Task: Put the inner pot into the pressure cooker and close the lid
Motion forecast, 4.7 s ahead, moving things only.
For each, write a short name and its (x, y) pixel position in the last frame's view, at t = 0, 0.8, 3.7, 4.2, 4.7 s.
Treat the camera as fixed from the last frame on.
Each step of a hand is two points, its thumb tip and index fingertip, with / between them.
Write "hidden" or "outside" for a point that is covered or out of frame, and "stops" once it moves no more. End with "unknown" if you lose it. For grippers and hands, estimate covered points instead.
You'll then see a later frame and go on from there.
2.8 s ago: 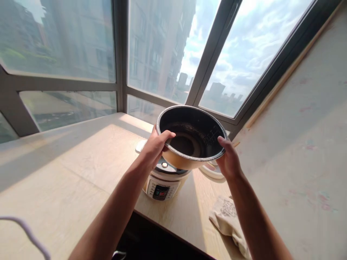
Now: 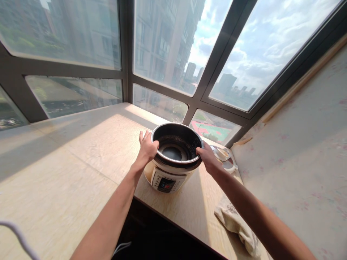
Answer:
white and red cooker lid: (223, 157) (223, 157) (223, 157) (220, 149) (221, 150)
right hand: (197, 151)/(197, 146) (195, 154)/(196, 146) (216, 147)/(215, 143) (216, 150)/(220, 150) (217, 149)/(221, 150)

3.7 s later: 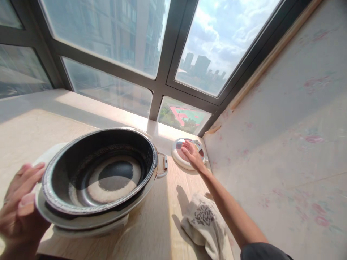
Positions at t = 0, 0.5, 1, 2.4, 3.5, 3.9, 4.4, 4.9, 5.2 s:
white and red cooker lid: (188, 154) (188, 154) (188, 154) (174, 154) (110, 157) (113, 162) (114, 165) (111, 166) (111, 166)
right hand: (182, 148)/(183, 141) (187, 144)/(191, 143) (188, 144)/(192, 143) (171, 125)/(178, 133) (93, 128)/(119, 124) (97, 137)/(120, 131) (99, 140)/(118, 133) (96, 144)/(112, 136) (97, 145)/(111, 136)

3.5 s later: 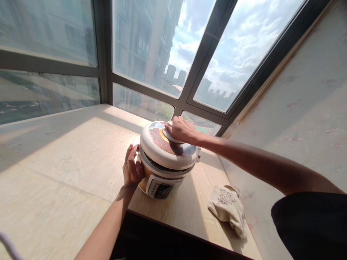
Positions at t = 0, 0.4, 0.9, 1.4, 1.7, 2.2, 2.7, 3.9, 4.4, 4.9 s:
gold and white pressure cooker body: (164, 176) (164, 176) (164, 176) (164, 176) (164, 176) (164, 176) (164, 176) (163, 180) (164, 182) (191, 187)
white and red cooker lid: (169, 144) (170, 147) (169, 150) (169, 149) (169, 150) (169, 150) (170, 150) (167, 149) (166, 151) (197, 159)
left hand: (138, 162)/(136, 148) (138, 162)/(136, 147) (138, 163)/(136, 148) (133, 139)/(128, 136) (143, 138)/(140, 133) stops
right hand: (165, 125)/(173, 125) (165, 131)/(173, 129) (163, 133)/(169, 131) (164, 134)/(168, 132) (164, 135)/(167, 132) (165, 137)/(164, 133) (166, 139)/(163, 134) (198, 151)/(190, 151) (198, 152)/(191, 151) (224, 160)/(217, 160)

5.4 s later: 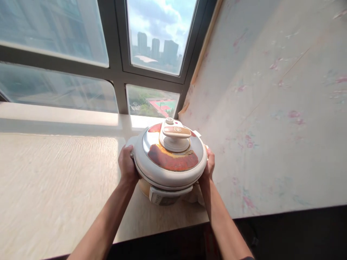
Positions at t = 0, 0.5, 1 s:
gold and white pressure cooker body: (169, 186) (180, 177) (181, 177)
white and red cooker lid: (171, 152) (184, 147) (185, 148)
left hand: (132, 146)/(130, 152) (148, 139)/(148, 146) (145, 141)/(151, 144)

